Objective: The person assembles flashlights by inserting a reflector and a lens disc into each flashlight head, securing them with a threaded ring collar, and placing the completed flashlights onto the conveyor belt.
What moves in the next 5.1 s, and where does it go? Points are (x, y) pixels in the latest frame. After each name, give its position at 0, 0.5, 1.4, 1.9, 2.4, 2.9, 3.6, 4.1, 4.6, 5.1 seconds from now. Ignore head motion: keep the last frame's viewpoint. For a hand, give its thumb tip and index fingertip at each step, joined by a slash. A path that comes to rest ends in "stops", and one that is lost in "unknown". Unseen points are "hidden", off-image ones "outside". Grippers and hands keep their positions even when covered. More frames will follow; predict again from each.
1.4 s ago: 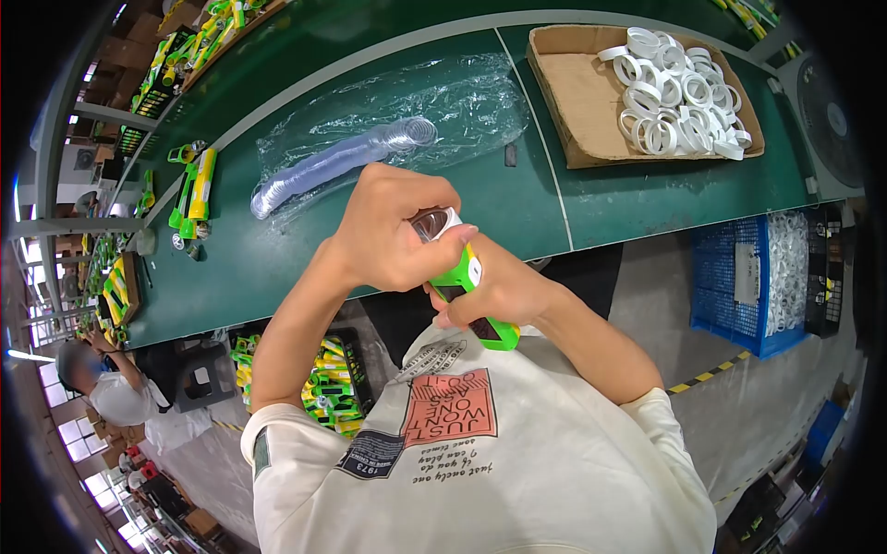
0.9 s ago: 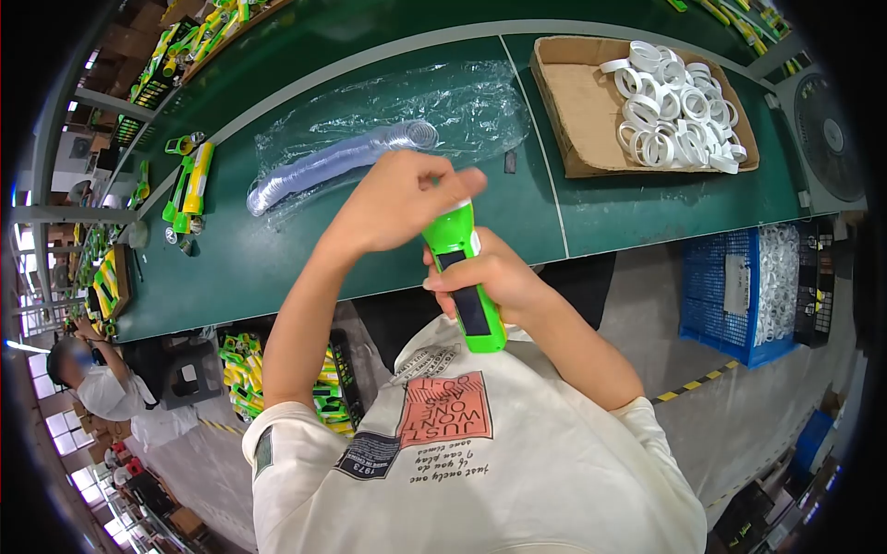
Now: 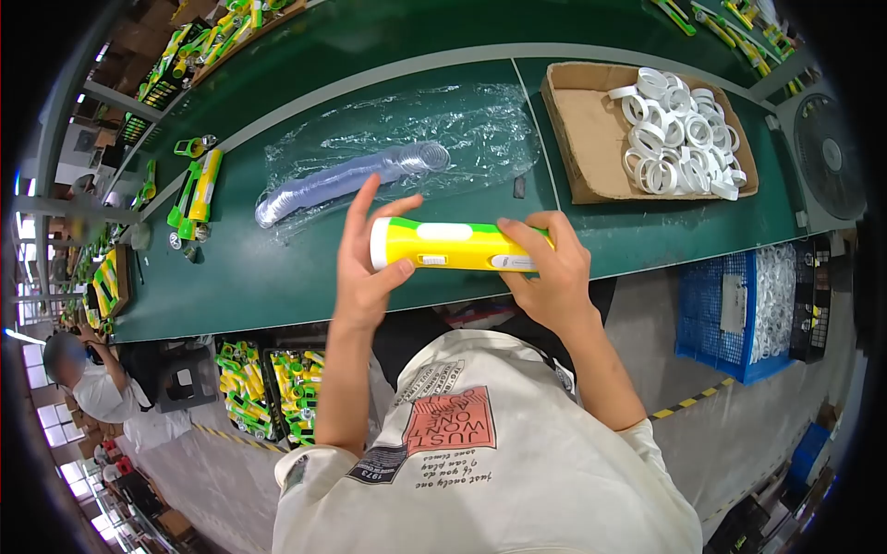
green and yellow flashlight: (460, 245) (381, 118) outside stops
green and yellow flashlight: (191, 147) (191, 147) (191, 134) (221, 60) (481, 220) (499, 233) (503, 232) (508, 226) (505, 225) (506, 219)
silver reflector cup: (209, 141) (209, 141) (209, 141) (240, 60) (460, 273) (442, 267) (490, 228) (498, 223) (493, 225) (496, 219)
left hand: (416, 263)/(378, 178) (345, 78)/(364, 81) (205, 144)/(204, 135) (213, 64)/(221, 56) (461, 185)/(478, 176) (431, 255)/(424, 235) (483, 211)/(476, 202) (488, 209)/(486, 201) (443, 166)/(452, 146) (423, 152)/(423, 138)
right hand: (498, 265)/(504, 225) (511, 233)/(530, 191) (540, 230)/(538, 221) (533, 220)/(534, 208) (453, 250)/(467, 163) (468, 250)/(486, 190) (472, 251)/(495, 191) (486, 241)/(506, 225) (487, 247)/(492, 242) (487, 240)/(494, 232)

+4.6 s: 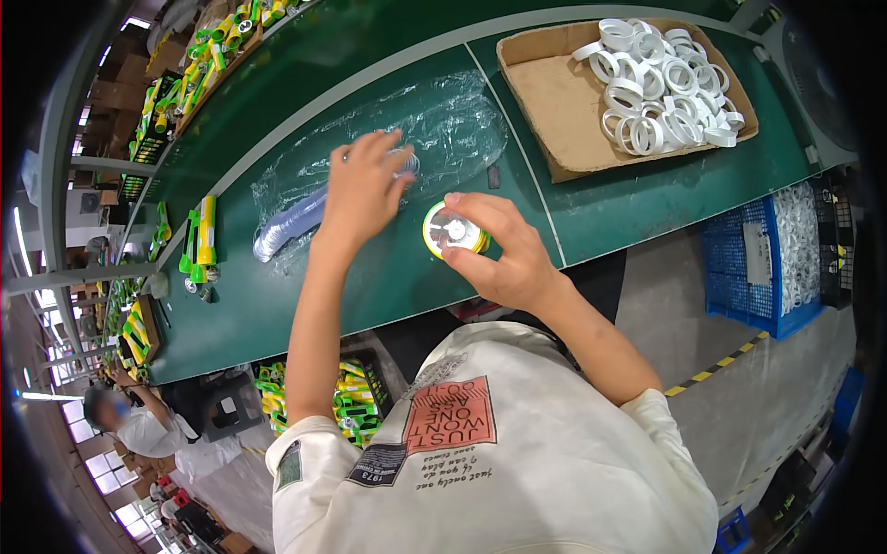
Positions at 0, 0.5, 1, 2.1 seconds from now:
clear lens disc: hidden (370, 175) (448, 220) (444, 224)
left hand: (404, 175)/(409, 153) (380, 166)/(376, 153) (436, 210)/(429, 202) (644, 129)/(656, 112)
right hand: (451, 253)/(445, 252) (450, 247)/(444, 242) (453, 254)/(454, 243) (458, 248)/(459, 236)

